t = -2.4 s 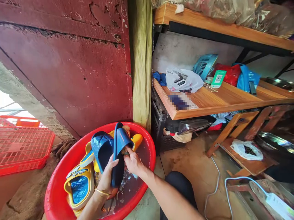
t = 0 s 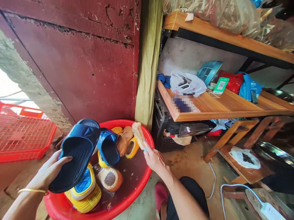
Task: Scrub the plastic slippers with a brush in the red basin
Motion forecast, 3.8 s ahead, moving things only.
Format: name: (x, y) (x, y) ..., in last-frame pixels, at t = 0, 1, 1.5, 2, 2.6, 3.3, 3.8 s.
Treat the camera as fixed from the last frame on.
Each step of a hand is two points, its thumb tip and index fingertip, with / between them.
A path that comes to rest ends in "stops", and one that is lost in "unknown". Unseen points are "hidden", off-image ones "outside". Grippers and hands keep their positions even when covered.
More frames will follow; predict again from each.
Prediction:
blue slide slipper: (76, 155) (82, 154) (84, 153) (87, 152) (78, 181) (79, 171) hidden
yellow and navy slipper: (84, 182) hidden hidden hidden (87, 180) (95, 178) hidden
left hand: (73, 154)/(72, 150) (93, 174)/(86, 162) unknown

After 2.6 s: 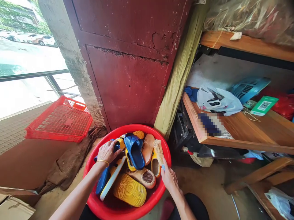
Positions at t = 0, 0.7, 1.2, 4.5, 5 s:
scrub brush with blue handle: (159, 153) (158, 153) (158, 152) (129, 169) (132, 164)
blue slide slipper: (104, 174) (105, 163) hidden (104, 166) (104, 166)
small yellow cartoon slipper: hidden hidden hidden (122, 176) (125, 171)
yellow and navy slipper: (113, 177) (117, 171) hidden (117, 144) (117, 144)
left hand: (120, 149)/(116, 144) (122, 152)/(125, 143) unknown
right hand: (165, 169)/(164, 157) (164, 170)/(163, 158) (162, 171)/(162, 157) (141, 187)/(137, 171) (141, 188)/(138, 172)

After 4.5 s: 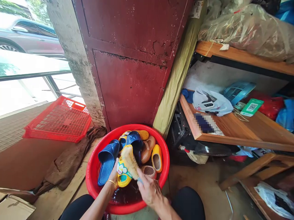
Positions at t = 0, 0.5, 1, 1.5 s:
scrub brush with blue handle: (131, 164) (134, 160) (148, 158) (146, 159)
small yellow cartoon slipper: (124, 171) (127, 166) (128, 162) (127, 162)
left hand: (124, 159)/(130, 161) (124, 156)/(129, 156) (132, 165)/(128, 157) (129, 162)/(131, 163)
right hand: (142, 180)/(139, 166) (142, 181)/(139, 167) (147, 175)/(146, 163) (146, 177)/(144, 165)

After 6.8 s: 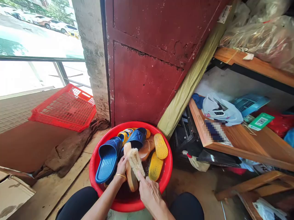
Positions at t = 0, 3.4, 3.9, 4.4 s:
scrub brush with blue handle: (136, 164) (136, 186) (142, 177) (143, 168)
small peach slipper: (130, 168) (134, 157) (134, 160) (134, 164)
left hand: (130, 156)/(130, 155) (122, 150)/(130, 154) unknown
right hand: (143, 184)/(137, 173) (155, 211)/(143, 196) (154, 192)/(147, 182) (151, 195)/(147, 181)

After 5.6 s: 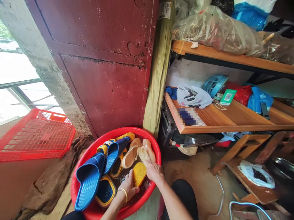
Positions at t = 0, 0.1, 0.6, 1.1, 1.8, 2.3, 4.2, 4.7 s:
scrub brush with blue handle: (144, 156) (145, 154) (125, 174) (124, 169) (126, 177) (128, 191) (128, 187) (145, 167)
small yellow cartoon slipper: (136, 173) (136, 173) (127, 162) (125, 159) (114, 166) (120, 165) hidden (120, 159)
right hand: (149, 167)/(146, 160) (150, 166)/(147, 158) (134, 193)/(128, 180) (136, 182)/(130, 171) (132, 204)/(127, 188) (123, 176)/(119, 171) (122, 179)/(119, 173) (152, 184)/(146, 174)

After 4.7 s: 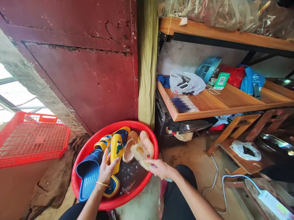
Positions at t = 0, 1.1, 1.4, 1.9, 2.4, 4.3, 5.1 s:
scrub brush with blue handle: (142, 157) (150, 143) (144, 149) (145, 148) (143, 150) (127, 166) (138, 151)
blue slide slipper: (121, 135) (121, 135) (121, 135) (118, 147) (117, 151) (115, 151) (140, 139)
small yellow cartoon slipper: (116, 153) (134, 144) (138, 142) stops
yellow and navy slipper: (112, 186) (112, 186) (112, 186) (112, 186) (112, 186) (112, 186) (111, 180)
right hand: (150, 171)/(144, 164) (153, 155)/(151, 148) (149, 162)/(147, 154) (149, 162)/(146, 154) (149, 163)/(146, 155) (133, 177)/(126, 171) (142, 164)/(140, 156)

